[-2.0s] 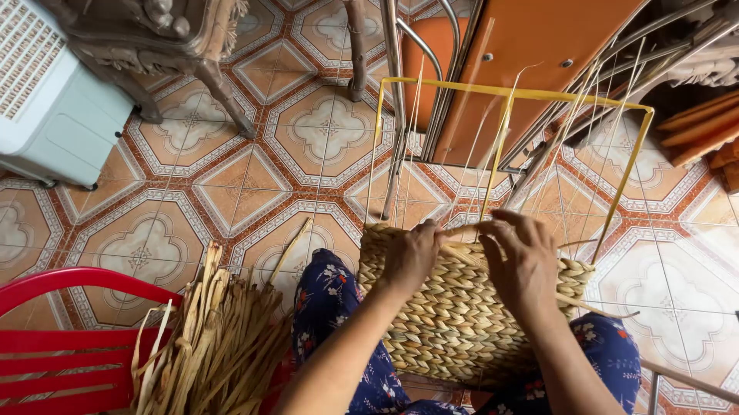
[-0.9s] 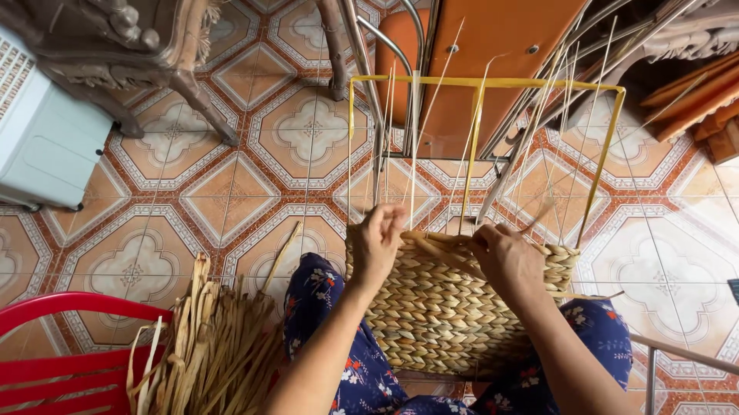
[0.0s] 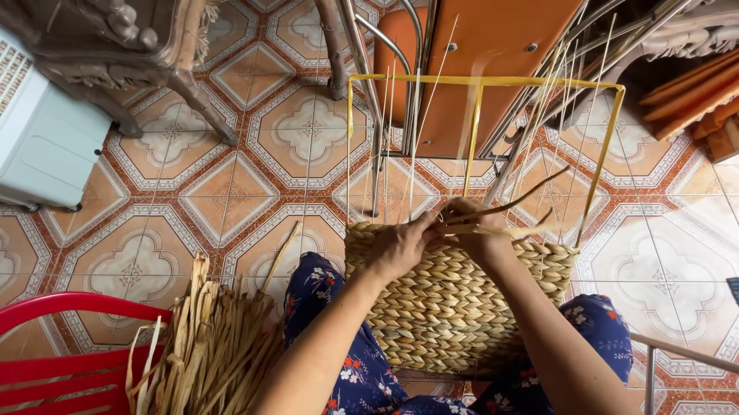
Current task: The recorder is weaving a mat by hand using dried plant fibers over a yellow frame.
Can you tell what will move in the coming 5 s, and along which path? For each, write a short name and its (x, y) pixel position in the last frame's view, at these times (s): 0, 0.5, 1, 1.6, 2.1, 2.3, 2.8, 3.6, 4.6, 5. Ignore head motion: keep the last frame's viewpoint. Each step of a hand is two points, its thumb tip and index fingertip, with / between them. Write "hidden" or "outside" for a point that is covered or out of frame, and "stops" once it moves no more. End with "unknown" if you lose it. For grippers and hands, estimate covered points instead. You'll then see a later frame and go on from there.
woven fiber mat on yellow frame: (460, 269) (457, 268) (453, 269) (456, 273) (451, 279) (451, 277) (445, 280) (446, 281) (448, 281) (452, 285)
left hand: (427, 232)/(434, 214) (445, 231)/(455, 226) (420, 214)/(416, 210) (449, 233)/(441, 237) (444, 224)/(451, 224) (439, 231)/(447, 230) (442, 256)/(455, 237) (455, 241)/(456, 237) (470, 236)/(476, 231) (475, 257)/(481, 251)
right hand: (445, 229)/(443, 214) (460, 233)/(467, 209) (464, 245)/(472, 241) (464, 213)/(463, 211) (478, 216)/(471, 199) (489, 212)/(489, 194) (494, 273)/(494, 266) (470, 246)/(484, 235) (525, 254)/(531, 251) (510, 267)/(500, 253)

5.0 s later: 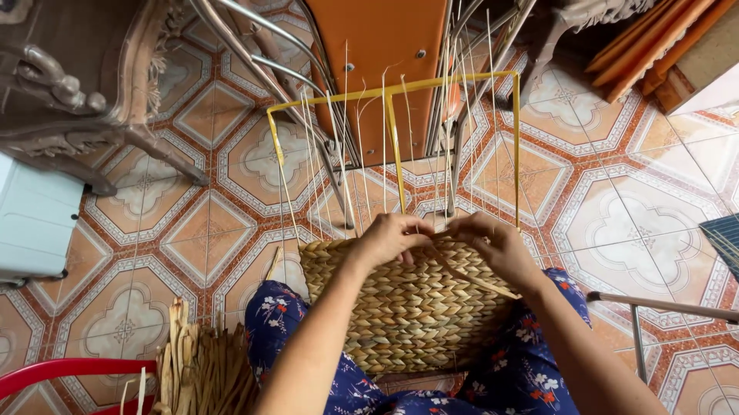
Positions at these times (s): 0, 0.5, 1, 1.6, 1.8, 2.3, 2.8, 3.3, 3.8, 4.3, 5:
woven fiber mat on yellow frame: (411, 271) (410, 266) (407, 267) (403, 263) (404, 256) (390, 254) (392, 253) (393, 245) (393, 246) (398, 244) (405, 252)
orange chair with chrome frame: (385, 55) (385, 55) (385, 55) (385, 55) (385, 55) (376, 48) (384, 64) (368, 62) (353, 63) (360, 64) (375, 58)
left hand: (428, 241)/(433, 235) (421, 223)/(427, 218) (434, 231)/(439, 224) (252, 149)/(256, 140) (309, 172)/(305, 158) (335, 166)/(329, 163) (328, 166)/(326, 155) (329, 177)/(327, 169) (327, 191)/(327, 186) (333, 192)/(329, 192) (402, 258)/(401, 237)
right hand: (456, 243)/(446, 232) (440, 226)/(444, 209) (453, 231)/(466, 218) (463, 246)/(468, 240) (465, 245)/(470, 235) (460, 242)/(466, 234) (461, 242)/(471, 234) (466, 242)/(471, 235) (467, 245)/(473, 239) (476, 239)/(482, 231) (461, 265)/(472, 243)

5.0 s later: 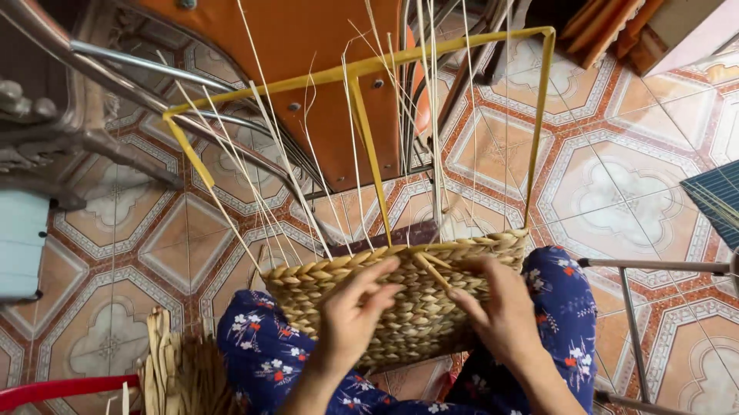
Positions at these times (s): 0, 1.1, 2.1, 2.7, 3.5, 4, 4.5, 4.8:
left hand: (393, 288)/(389, 264) (428, 247)/(436, 237) (446, 243)/(448, 239) (445, 239)/(444, 245) (450, 252)/(452, 242) (439, 236)/(435, 233) (450, 226)/(457, 227) (389, 247)/(395, 227)
right hand: (461, 286)/(472, 260) (477, 227)/(471, 225) (473, 280)/(465, 261) (472, 280)/(483, 253) (486, 250)/(485, 239) (473, 236)/(470, 232) (493, 234)/(495, 226) (489, 231)/(500, 229)

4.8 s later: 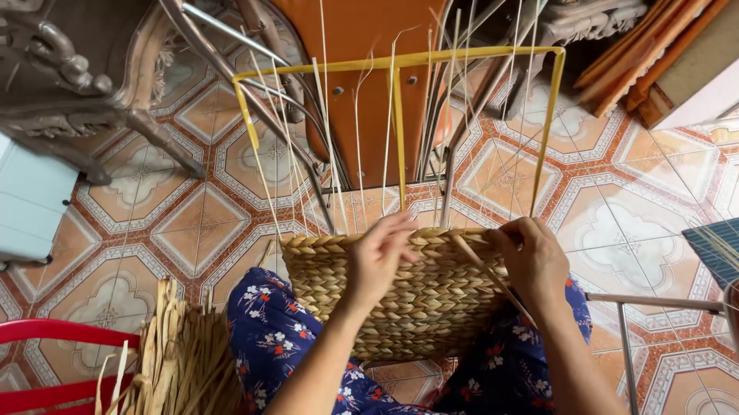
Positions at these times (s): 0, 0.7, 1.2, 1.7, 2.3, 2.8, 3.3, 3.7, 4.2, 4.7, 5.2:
woven fiber mat on yellow frame: (404, 263) (417, 252) (406, 262) (397, 271) (411, 262) (409, 263) (407, 265) (406, 268) stops
long dried fiber strand: hidden hidden (175, 348) (247, 332) (429, 292) (564, 263) (577, 262) (563, 253) (581, 281) (598, 290) (601, 293)
left hand: (404, 233)/(411, 217) (179, 355)/(174, 348) (180, 340)/(173, 336) (367, 307)/(366, 278) (466, 246)/(466, 229) (463, 246)/(462, 239) (466, 240)/(464, 235) (467, 229)/(462, 224) (474, 238)/(474, 231) (476, 245)/(483, 243) (488, 241)/(485, 230)
right hand: (495, 233)/(505, 233) (519, 226)/(521, 226) (505, 234)/(510, 236) (486, 281)/(488, 261) unknown

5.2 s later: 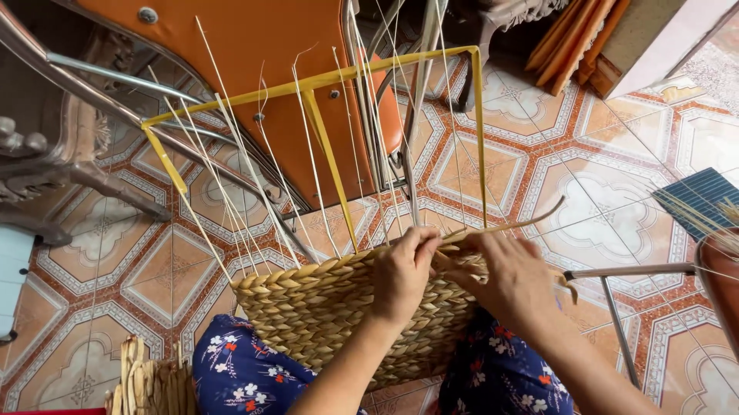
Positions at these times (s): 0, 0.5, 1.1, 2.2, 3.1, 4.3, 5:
long dried fiber strand: (554, 274) (625, 250) (544, 198) (572, 197) (589, 275) (565, 297) (565, 296)
left hand: (440, 242)/(435, 231) (453, 242)/(445, 247) (437, 237)/(442, 232) (437, 229)/(440, 224) (446, 236)/(449, 235) (445, 266)/(434, 266) (456, 286)/(442, 288)
right hand: (454, 265)/(471, 244) (458, 243)/(453, 233) (508, 213)/(494, 217) (470, 225)/(462, 222) (486, 232)/(479, 212) (481, 247)/(490, 246) (482, 249)/(488, 247)

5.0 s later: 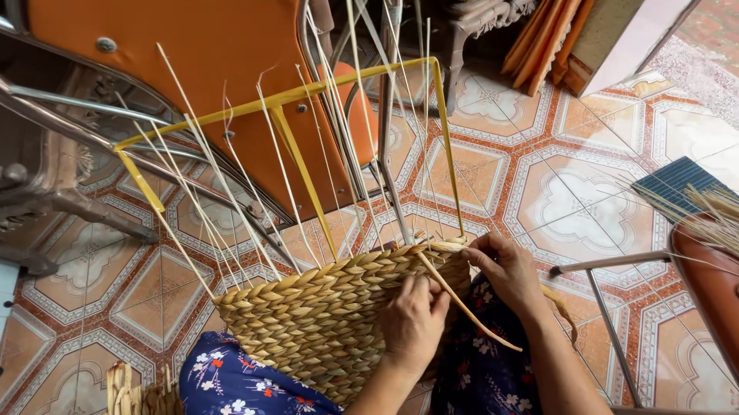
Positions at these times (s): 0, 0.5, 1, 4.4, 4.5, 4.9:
woven fiber mat on yellow frame: (344, 293) (347, 294) (351, 296) (394, 271) (390, 272) (341, 299)
flat dried fiber strand: hidden hidden hidden (75, 395) (63, 392) (355, 351)
left hand: (443, 292)/(430, 295) (431, 237)/(423, 228) (445, 244)/(450, 242) (39, 372)/(45, 368) (19, 366)/(22, 361) (445, 326)/(448, 312)
right hand: (466, 253)/(473, 251) (465, 264)/(470, 257) (462, 243)/(458, 229) (531, 218)/(528, 222) (528, 218)/(525, 222) (494, 317)/(488, 288)

